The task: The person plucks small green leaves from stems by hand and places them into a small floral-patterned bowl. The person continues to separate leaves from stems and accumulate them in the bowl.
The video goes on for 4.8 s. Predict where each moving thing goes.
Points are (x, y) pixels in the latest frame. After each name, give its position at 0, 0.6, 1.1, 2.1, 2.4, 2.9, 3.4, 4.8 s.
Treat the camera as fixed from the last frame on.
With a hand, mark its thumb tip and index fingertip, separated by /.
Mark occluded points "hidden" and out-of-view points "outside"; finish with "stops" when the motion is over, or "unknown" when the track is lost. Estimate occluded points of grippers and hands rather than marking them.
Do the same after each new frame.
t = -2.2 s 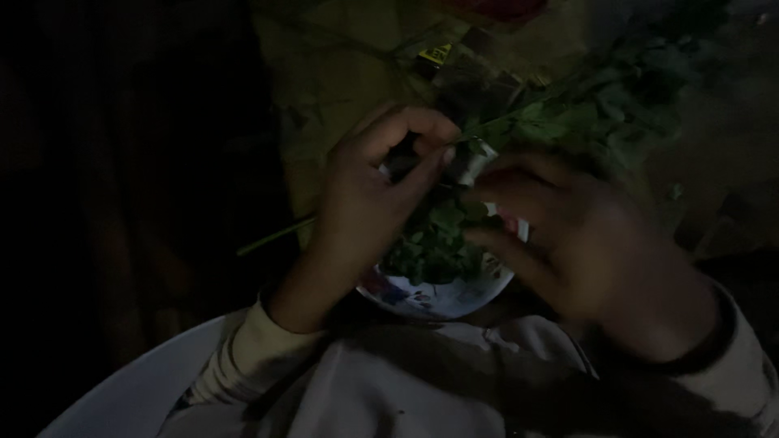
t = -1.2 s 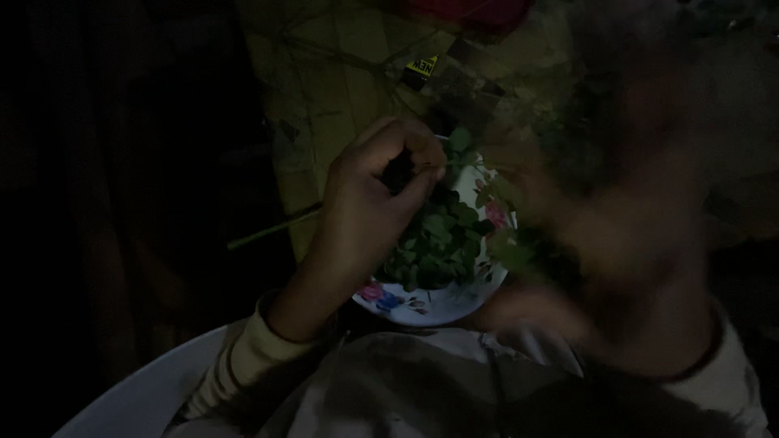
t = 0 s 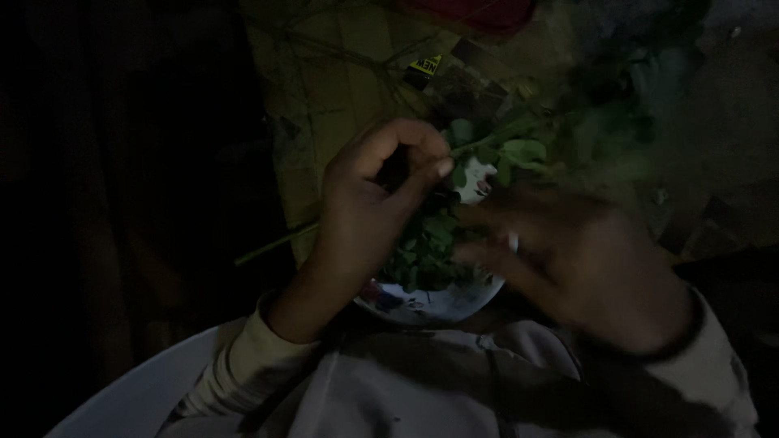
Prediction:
long leafy green stem: (499, 135) (492, 136) (512, 106) (516, 122) (518, 119) (480, 103) (498, 76) (484, 91)
small green leaf sprig: hidden hidden hidden hidden hidden hidden (488, 153) (451, 171)
left hand: (448, 163)/(440, 151) (441, 161)/(437, 153) (443, 139)/(442, 114) (446, 152)/(429, 112) (435, 147)/(418, 115) (408, 130)/(399, 116) (427, 129)/(438, 100) (434, 181)/(436, 168)
right hand: (471, 255)/(466, 213) (595, 123)/(576, 110) (506, 174)/(489, 143) (467, 153)/(460, 140) (483, 167)/(460, 151) (510, 129)/(508, 129) (476, 165)/(471, 132) (465, 173)/(456, 173)

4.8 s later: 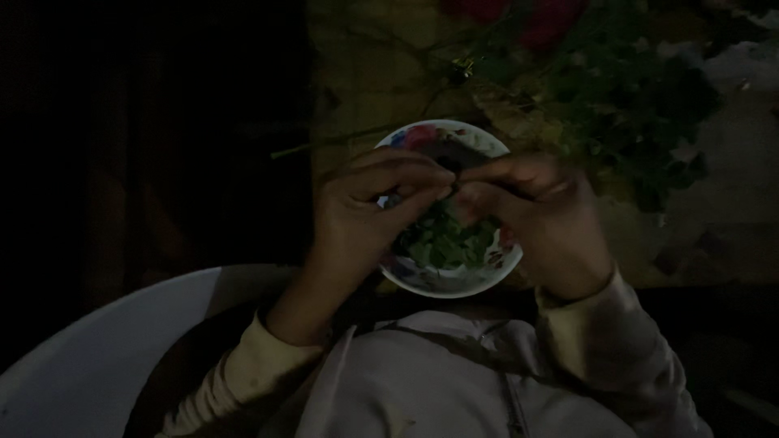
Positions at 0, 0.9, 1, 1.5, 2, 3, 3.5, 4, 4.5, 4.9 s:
small green leaf sprig: (456, 183) (461, 189) (460, 189) (472, 183) (461, 191) (466, 179) (438, 182) (442, 173) (457, 226) hidden
left hand: (440, 191)/(443, 178) (446, 198)/(448, 184) (448, 195)/(447, 182) (451, 207)/(448, 167) (444, 195)/(448, 183) (453, 210)/(450, 178) (438, 188)/(437, 182) (427, 180)/(427, 174) (454, 229)/(441, 229) (422, 74)/(408, 82)
right hand: (469, 185)/(460, 184) (469, 192)/(467, 185) (470, 193)/(468, 187) (494, 188)/(494, 182) (476, 191)/(466, 190) (487, 188)/(484, 182) (455, 189)/(441, 168) (480, 181)/(468, 166) (468, 233)/(458, 229) (546, 201)/(538, 194)

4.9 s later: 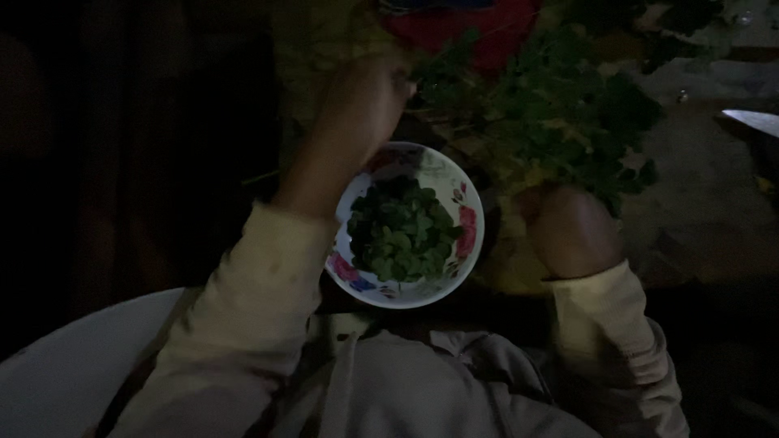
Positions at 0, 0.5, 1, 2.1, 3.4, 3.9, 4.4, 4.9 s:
long leafy green stem: (484, 119) (498, 99) (488, 132) (490, 143) (503, 139) (496, 135) (484, 140) (477, 131)
left hand: (411, 83)/(398, 91) (432, 98)/(418, 97) (430, 149)/(428, 138) (422, 145)/(419, 139) (422, 136)/(420, 132) (421, 129)/(413, 126) (419, 125)/(417, 127) (423, 129)/(419, 117)
right hand: (528, 208)/(520, 201) (467, 153)/(449, 137) (552, 151)/(530, 140) (603, 102)/(592, 105) (612, 134)/(611, 119) (551, 227)/(546, 207) (517, 231)/(536, 230) (458, 147)/(482, 148)

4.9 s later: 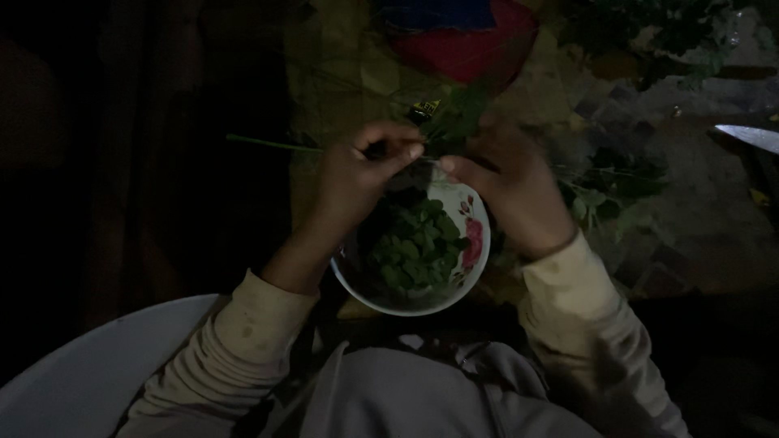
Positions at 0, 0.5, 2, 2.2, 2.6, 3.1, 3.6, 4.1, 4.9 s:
long leafy green stem: (469, 152) (467, 148) (474, 156) (474, 153) (475, 174) stops
small green leaf sprig: hidden hidden hidden hidden (476, 184) (425, 219) (429, 213) (439, 209) (436, 211)
left hand: (418, 151)/(415, 139) (418, 146)/(420, 138) (415, 151)/(402, 146) (417, 149)/(416, 140) (461, 222)/(469, 188) (418, 221)/(419, 203) (423, 222)/(423, 207) (416, 220)/(417, 203) (422, 216)/(421, 207)
right hand: (453, 166)/(476, 167) (430, 154)/(429, 138) (486, 161)/(488, 149) (509, 160)/(506, 159) (455, 200)/(455, 159) (448, 217)/(441, 203) (440, 212)/(435, 205) (472, 213)/(466, 207) (442, 220)/(434, 199)

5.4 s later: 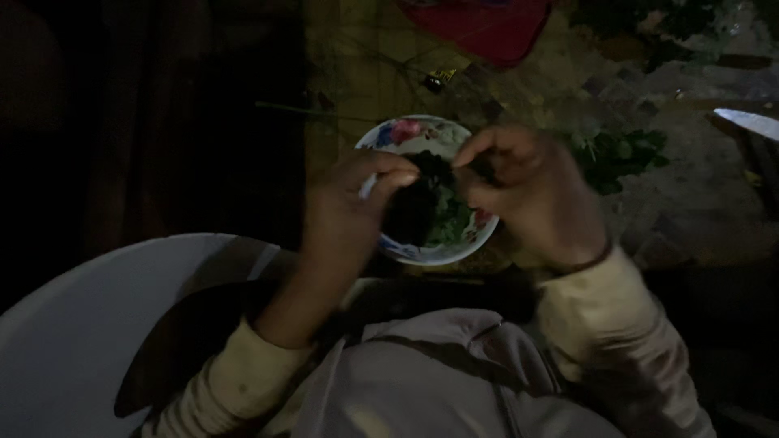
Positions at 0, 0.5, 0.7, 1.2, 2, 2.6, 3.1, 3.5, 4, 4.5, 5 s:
small green leaf sprig: (428, 168) (424, 163) (434, 165) (461, 187) (439, 202) (437, 195) (434, 185) (439, 186) (428, 177) (459, 170) hidden
left hand: (411, 172)/(408, 167) (405, 163)/(401, 160) (422, 157)/(421, 153) (457, 184)/(447, 191) (414, 219)/(406, 201) (434, 201)/(434, 180) (413, 183)/(409, 171) (431, 187)/(425, 180) (424, 170)/(417, 171) (451, 181)/(455, 185) (410, 133)/(400, 110)
right hand: (463, 177)/(461, 168) (465, 167)/(450, 155) (442, 190)/(433, 138) (465, 189)/(465, 184) (463, 207)/(463, 191) (443, 194)/(447, 187) (453, 188)/(462, 185) (449, 189)/(459, 184) (445, 190)/(441, 175) (460, 179)/(470, 174) (510, 229)/(507, 189)

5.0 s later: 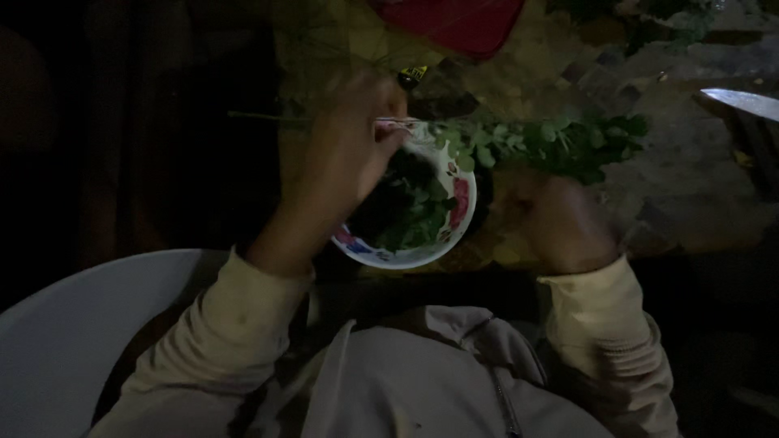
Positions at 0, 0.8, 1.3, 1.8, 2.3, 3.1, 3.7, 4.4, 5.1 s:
long leafy green stem: (469, 130) (480, 119) (472, 130) (476, 128) (464, 132) stops
small green leaf sprig: hidden hidden hidden hidden (507, 108) (459, 153) (422, 176) (422, 173) (441, 168)
left hand: (403, 134)/(394, 111) (425, 126)/(427, 140) (422, 125)/(428, 146) (431, 133)/(430, 151) (432, 132)/(433, 131) (420, 195)/(429, 145) (417, 189)/(412, 172) (416, 180)/(414, 167) (420, 190)/(414, 137)
right hand: (499, 227)/(495, 189) (439, 139)/(449, 131) (522, 103)/(495, 102) (442, 140)/(443, 147) (471, 134)/(469, 128) (444, 169)/(449, 138) (435, 169)/(429, 164) (430, 171)/(429, 166) (460, 165)/(457, 159)

